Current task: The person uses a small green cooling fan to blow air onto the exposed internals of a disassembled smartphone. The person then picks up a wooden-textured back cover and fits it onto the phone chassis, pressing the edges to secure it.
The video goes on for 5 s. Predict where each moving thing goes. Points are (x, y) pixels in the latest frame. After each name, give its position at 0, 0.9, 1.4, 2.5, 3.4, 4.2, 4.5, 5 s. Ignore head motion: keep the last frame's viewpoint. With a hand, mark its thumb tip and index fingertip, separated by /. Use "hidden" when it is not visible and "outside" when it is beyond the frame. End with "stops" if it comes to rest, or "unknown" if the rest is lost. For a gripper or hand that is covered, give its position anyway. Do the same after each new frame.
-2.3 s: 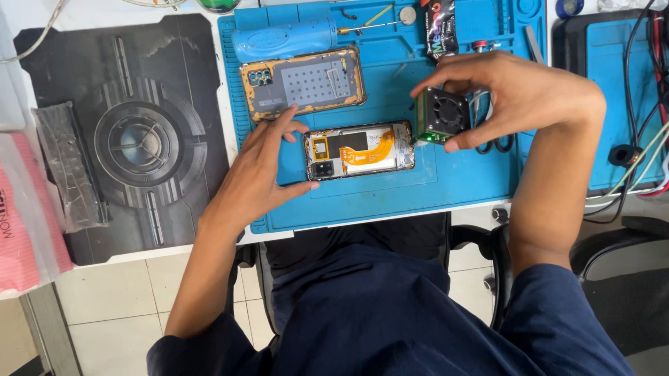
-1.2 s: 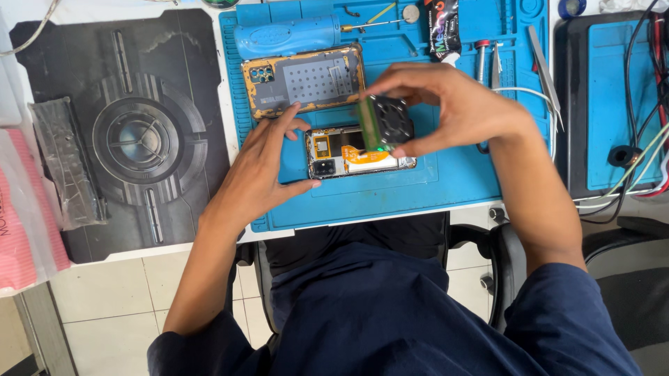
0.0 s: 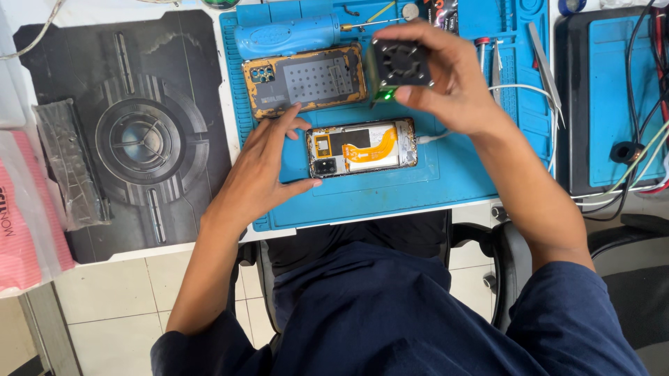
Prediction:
small green and black cooling fan: (399, 68) (386, 118) (367, 111) (363, 129) (398, 101) (373, 104) (401, 77) (412, 107)
right hand: (393, 96)/(380, 42) (392, 139)/(362, 94) (368, 144)/(366, 79) (381, 154)/(360, 101) (389, 122)/(368, 86) (377, 134)/(380, 75) (395, 109)/(403, 46) (404, 129)/(390, 82)

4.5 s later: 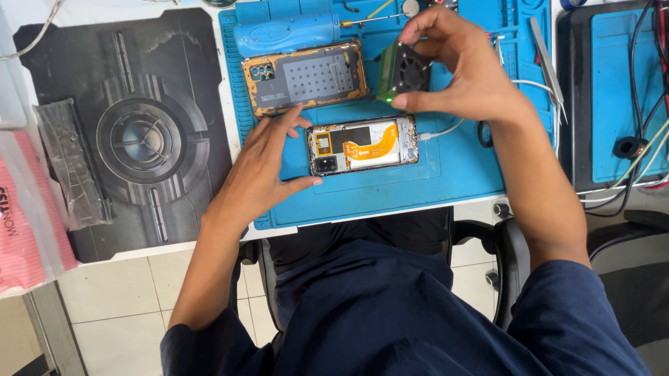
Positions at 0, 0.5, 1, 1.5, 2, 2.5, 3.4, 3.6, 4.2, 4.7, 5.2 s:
small green and black cooling fan: (402, 73) (413, 103) (361, 129) (408, 60) (386, 86) (374, 136) (365, 110) (364, 130) (399, 94) (409, 100) (371, 131)
right hand: (396, 106)/(404, 42) (405, 126)/(391, 79) (371, 155)/(358, 101) (407, 86)/(418, 34) (390, 114)/(396, 54) (379, 165)/(357, 113) (365, 142)/(369, 80) (370, 158)/(356, 102) (386, 120)/(379, 75) (394, 128)/(387, 82) (376, 159)/(351, 102)

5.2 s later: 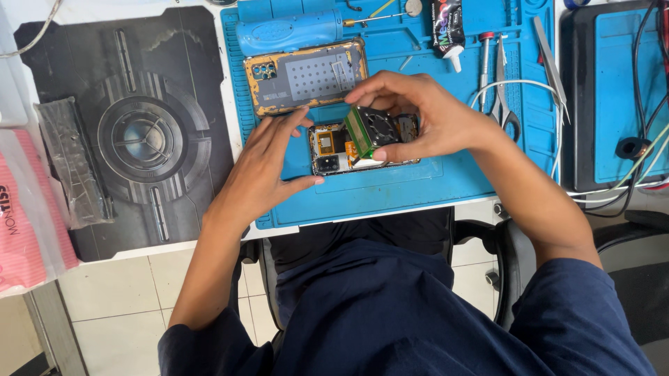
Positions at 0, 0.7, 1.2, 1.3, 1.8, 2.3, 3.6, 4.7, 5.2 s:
small green and black cooling fan: (372, 131) (388, 85) (396, 84) (405, 74) (407, 85) (407, 88) (384, 106) (372, 119) (368, 124)
right hand: (377, 159)/(352, 101) (381, 124)/(385, 57) (394, 121)/(397, 55) (403, 113)/(407, 46) (412, 117)/(404, 52) (411, 119)/(401, 51) (375, 143)/(370, 74) (369, 153)/(356, 86) (368, 158)/(353, 96)

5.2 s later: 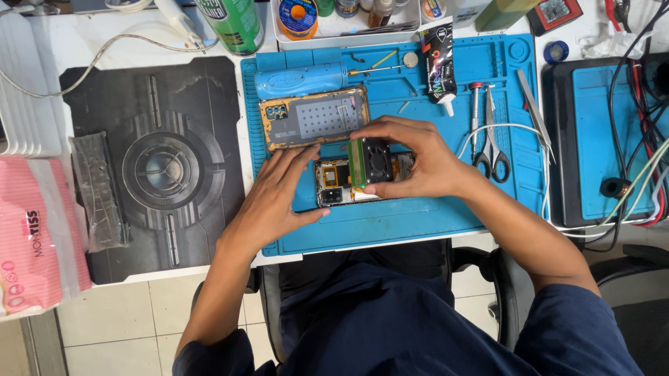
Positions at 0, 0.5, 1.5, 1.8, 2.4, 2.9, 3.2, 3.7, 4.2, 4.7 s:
small green and black cooling fan: (370, 161) (413, 122) (403, 134) (423, 112) (424, 105) (442, 93) (454, 79) (455, 79) (464, 67) (482, 67)
phone back cover with tan edges: (315, 118) (315, 118) (315, 118) (315, 118) (315, 118) (315, 118) (315, 118) (322, 115) (324, 115) (328, 114)
left hand: (327, 217)/(316, 145) (329, 215)/(317, 145) (328, 214)/(316, 146) (329, 214)/(316, 145) (333, 214)/(319, 140) (341, 136)/(337, 122) (355, 105)/(348, 98) (367, 94)/(370, 89) (369, 99)/(368, 93) (375, 94)/(374, 90)
right hand: (370, 191)/(356, 136) (397, 149)/(394, 95) (394, 164)/(384, 110) (407, 138)/(408, 86) (412, 131)/(414, 82) (424, 118)/(434, 65) (442, 106)/(452, 47) (443, 106)/(452, 46) (460, 95)/(472, 35) (480, 87)/(496, 18)

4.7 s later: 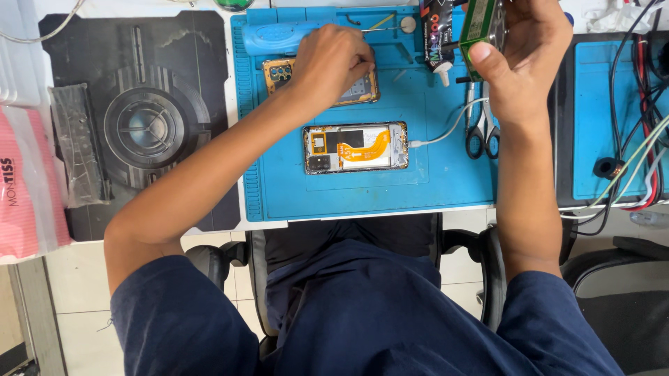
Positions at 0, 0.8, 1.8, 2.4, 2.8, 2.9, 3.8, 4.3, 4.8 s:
small green and black cooling fan: (483, 31) (483, 25) (350, 112) (354, 112) (349, 120) (351, 105) (401, 92) (372, 137) (355, 115)
left hand: (372, 64)/(372, 60) (390, 34)/(390, 30) (311, 192)/(312, 108) (313, 182)/(308, 104) stops
right hand: (478, 53)/outside (478, 44)/outside (349, 144)/(340, 81) (352, 143)/(348, 78) (350, 148)/(341, 90) (347, 140)/(342, 81) (381, 116)/(370, 71) (368, 160)/(354, 118) (350, 143)/(354, 90)

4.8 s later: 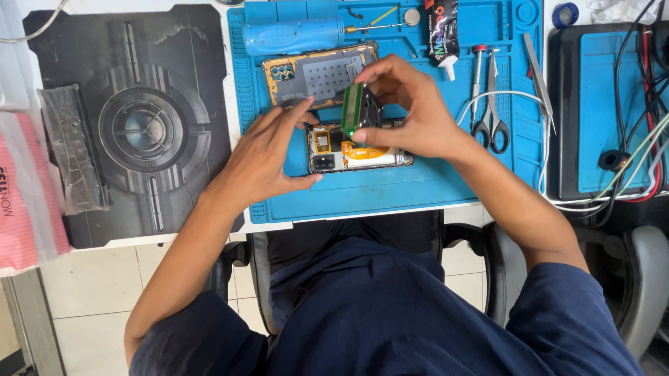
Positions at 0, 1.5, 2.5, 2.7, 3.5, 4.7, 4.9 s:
small green and black cooling fan: (362, 111) (366, 123) (380, 105) (388, 89) (420, 81) (422, 86) (423, 87)
right hand: (356, 140)/(360, 84) (360, 149)/(351, 91) (363, 140)/(359, 75) (370, 127)/(375, 54) (400, 110)/(399, 61) (403, 115)/(404, 64) (404, 118)/(405, 65)

